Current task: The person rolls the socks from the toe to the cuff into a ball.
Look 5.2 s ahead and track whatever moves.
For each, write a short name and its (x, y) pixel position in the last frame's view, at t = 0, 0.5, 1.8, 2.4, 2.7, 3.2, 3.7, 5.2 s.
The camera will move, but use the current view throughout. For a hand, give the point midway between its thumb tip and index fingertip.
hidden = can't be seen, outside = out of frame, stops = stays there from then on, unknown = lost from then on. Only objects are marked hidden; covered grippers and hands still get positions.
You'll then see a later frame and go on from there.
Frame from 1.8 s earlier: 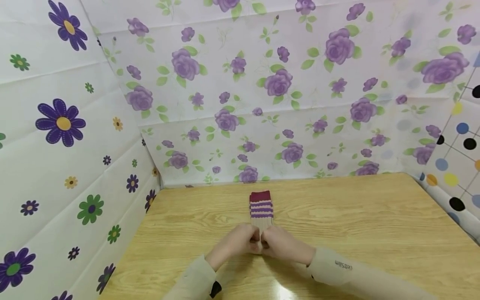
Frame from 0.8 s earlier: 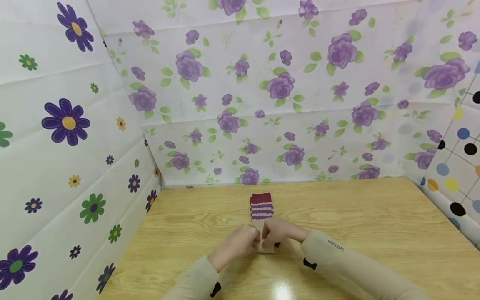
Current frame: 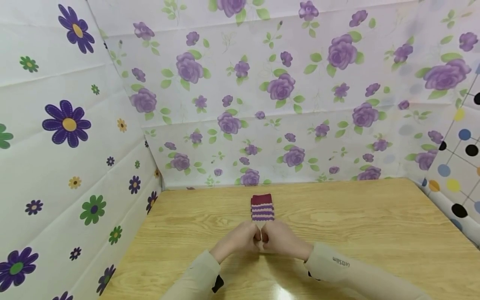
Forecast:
left hand: (253, 243) (256, 243) (257, 242) (256, 236) (257, 233) (257, 231) (256, 226) (259, 230)
right hand: (263, 240) (260, 243) (263, 237) (263, 235) (264, 233) (261, 229) (264, 232) (264, 229)

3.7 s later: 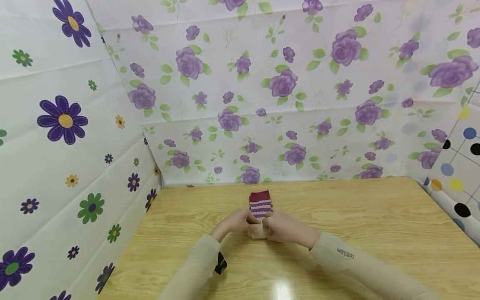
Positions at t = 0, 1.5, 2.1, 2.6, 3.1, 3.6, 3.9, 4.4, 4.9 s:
pair of maroon and purple striped socks: (260, 215) (259, 213) (265, 222) (269, 225) (268, 224) (268, 221) (267, 220) stops
left hand: (256, 225) (260, 229) (262, 236) (263, 239) (262, 233) (262, 230) (261, 227) (262, 223) (264, 223)

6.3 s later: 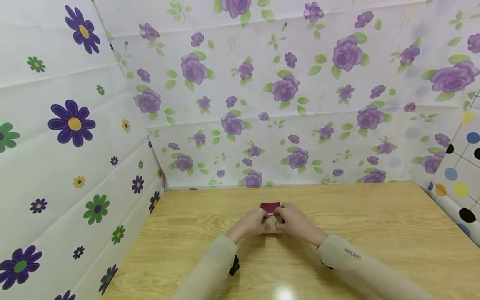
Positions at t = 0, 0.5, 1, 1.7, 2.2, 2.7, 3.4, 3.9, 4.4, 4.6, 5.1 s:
left hand: (262, 224) (264, 221) (266, 215) (268, 220) (272, 222) (271, 220) (270, 214) (269, 215) (269, 226) stops

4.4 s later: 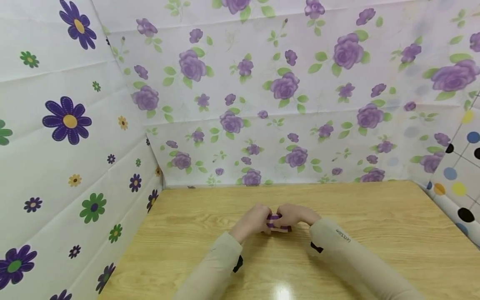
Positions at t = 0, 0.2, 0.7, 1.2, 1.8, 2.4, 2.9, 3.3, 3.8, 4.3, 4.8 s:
pair of maroon and purple striped socks: (277, 223) (276, 223) (272, 220) (270, 220) (273, 220) (276, 213) (276, 209) (270, 206) stops
left hand: (267, 225) (267, 225) (268, 226) (268, 225) (270, 220) (269, 205) (271, 203) (268, 199) (270, 204) (274, 206) (267, 201)
right hand: (274, 223) (275, 223) (272, 223) (272, 222) (273, 223) (273, 214) (272, 210) (272, 198) stops

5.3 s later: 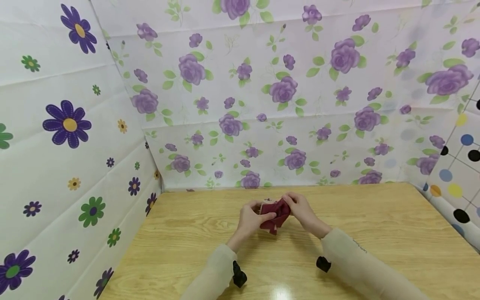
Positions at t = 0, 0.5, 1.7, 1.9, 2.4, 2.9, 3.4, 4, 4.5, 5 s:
pair of maroon and purple striped socks: (274, 214) (275, 225) (274, 219) (275, 219) (275, 210) (275, 207) (270, 195) (263, 187) (269, 189) (265, 191)
left hand: (269, 208) (274, 222) (273, 213) (274, 215) (273, 199) (270, 196) (263, 186) (254, 177) (261, 180) (262, 183)
right hand: (278, 197) (273, 203) (278, 205) (280, 204) (278, 208) (276, 197) (278, 189) (270, 192) (276, 187) (276, 190)

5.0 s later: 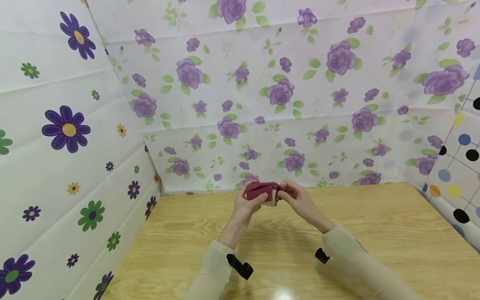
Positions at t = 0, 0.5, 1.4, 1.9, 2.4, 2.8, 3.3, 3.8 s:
pair of maroon and purple striped socks: (263, 193) (263, 190) (268, 190) (267, 192) (278, 205) (284, 207) (285, 209) (288, 221)
left hand: (260, 185) (260, 181) (265, 186) (263, 187) (274, 200) (273, 203) (273, 211) (277, 213)
right hand: (275, 192) (271, 197) (276, 195) (274, 200) (278, 197) (278, 204) (282, 209) (283, 221)

